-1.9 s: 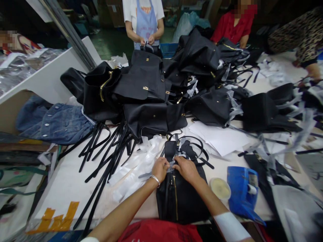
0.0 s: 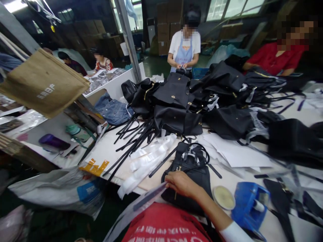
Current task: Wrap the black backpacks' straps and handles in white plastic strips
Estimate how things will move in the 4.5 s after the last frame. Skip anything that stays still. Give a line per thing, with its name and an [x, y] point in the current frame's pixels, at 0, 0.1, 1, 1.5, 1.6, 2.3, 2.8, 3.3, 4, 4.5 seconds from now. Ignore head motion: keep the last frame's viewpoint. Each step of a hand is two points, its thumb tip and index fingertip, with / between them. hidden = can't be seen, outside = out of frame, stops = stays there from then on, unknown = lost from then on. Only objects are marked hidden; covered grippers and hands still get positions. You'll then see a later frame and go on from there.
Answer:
black backpack with gold zipper: [189, 176] [188, 177] [191, 177] [192, 174] [193, 175] [197, 170] stops
long translucent plastic sleeve: [139, 204] [129, 204] [154, 199] [161, 191] [163, 188] [171, 177] [173, 171] [177, 171] [178, 169] [178, 165]
right hand: [167, 186]/[169, 185] [166, 188]/[168, 187] [184, 185]/[183, 184] [180, 185]/[177, 177] [185, 178]/[183, 175] [184, 170]/[183, 169] [188, 164]/[183, 159] [186, 166]/[183, 164] [188, 162]/[187, 163] [188, 154]/[185, 153]

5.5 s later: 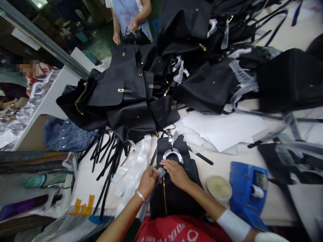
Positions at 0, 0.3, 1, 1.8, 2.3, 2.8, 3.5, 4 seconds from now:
black backpack with gold zipper: [176, 183] [177, 181] [178, 178] [179, 180] [178, 183] [175, 187] [165, 205] [165, 207]
long translucent plastic sleeve: [151, 192] [150, 192] [150, 196] [151, 197] [155, 188] [154, 196] [149, 176] [165, 155]
left hand: [159, 172]/[158, 175] [160, 170]/[160, 173] [163, 164]/[163, 166] [170, 160]/[170, 162] [175, 162]/[175, 165] unknown
right hand: [167, 167]/[161, 163] [171, 168]/[163, 162] [179, 166]/[171, 159] [185, 167]/[177, 154] [176, 168]/[171, 160] [162, 189]/[163, 182] [158, 174]/[156, 172] [158, 192]/[161, 192]

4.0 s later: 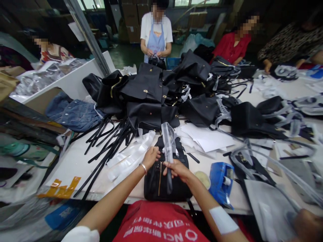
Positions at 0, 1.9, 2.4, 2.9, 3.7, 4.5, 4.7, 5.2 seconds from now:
long translucent plastic sleeve: [169, 145] [164, 139] stops
small white wrapping sheet: hidden [192, 152] [195, 158] [160, 179] [156, 184] [156, 181] stops
right hand: [165, 163]/[165, 166] [195, 158]/[192, 156] [200, 168]/[205, 163] [171, 175]/[168, 177] [161, 176]/[162, 169] [162, 170]/[162, 170] [163, 170]/[162, 169] [160, 173]/[162, 170]

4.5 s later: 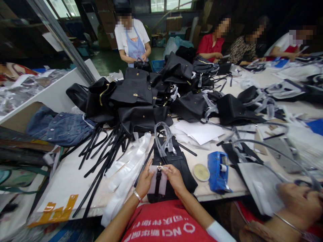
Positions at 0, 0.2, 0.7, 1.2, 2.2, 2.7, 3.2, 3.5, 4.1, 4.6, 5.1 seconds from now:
left hand: [154, 170]/[152, 159] [154, 170]/[152, 160] [155, 170]/[155, 162] [155, 173]/[160, 167] [159, 172]/[163, 167] [161, 170]/[164, 166] [161, 172]/[163, 168] [162, 172]/[163, 168] [164, 172]/[164, 168] [162, 172]/[164, 169] [161, 173]/[163, 173]

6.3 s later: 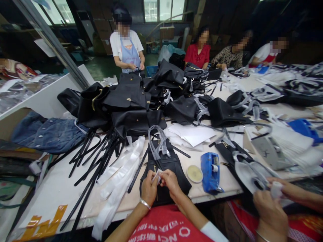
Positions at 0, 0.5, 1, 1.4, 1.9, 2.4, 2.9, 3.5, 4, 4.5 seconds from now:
small white wrapping sheet: [157, 177] [162, 174] [162, 184] [159, 184] [158, 185] [159, 184] [158, 184] [155, 181] [151, 182] [154, 181]
piece of clear tape: hidden hidden hidden hidden [220, 190] [222, 192] [170, 178] [161, 171] [156, 171] [157, 171]
left hand: [158, 176]/[158, 178] [160, 182]/[165, 181] [168, 180]/[165, 181] [165, 178]/[162, 179] [164, 179]/[161, 179] [165, 178]/[162, 178] [164, 176]/[161, 177] [158, 173]/[158, 175] [154, 171]/[157, 173] [157, 173]/[156, 173]
right hand: [160, 173]/[162, 176] [164, 173]/[164, 174] [168, 178]/[166, 178] [245, 188]/[240, 187] [228, 190]/[228, 197] [224, 196]/[224, 201] [175, 179]/[172, 181] [163, 174]/[160, 165] [158, 171]/[158, 169] [158, 174]/[155, 170]

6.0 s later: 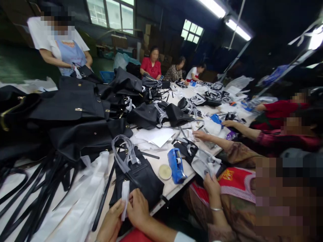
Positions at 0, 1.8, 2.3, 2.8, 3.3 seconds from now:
black backpack with gold zipper: [136, 184] [140, 186] [136, 190] [132, 195] [132, 191]
small white wrapping sheet: [125, 198] [128, 200] [127, 201] [121, 206] [124, 200]
piece of clear tape: hidden [185, 180] [184, 182] [176, 198] [126, 200]
left hand: [128, 202]/[131, 196] [132, 201]/[131, 204] [129, 200]/[128, 204] stops
right hand: [129, 203]/[129, 201] [186, 182]/[186, 185] [184, 183]/[185, 185] [175, 191]/[174, 192] [129, 201]/[126, 205]

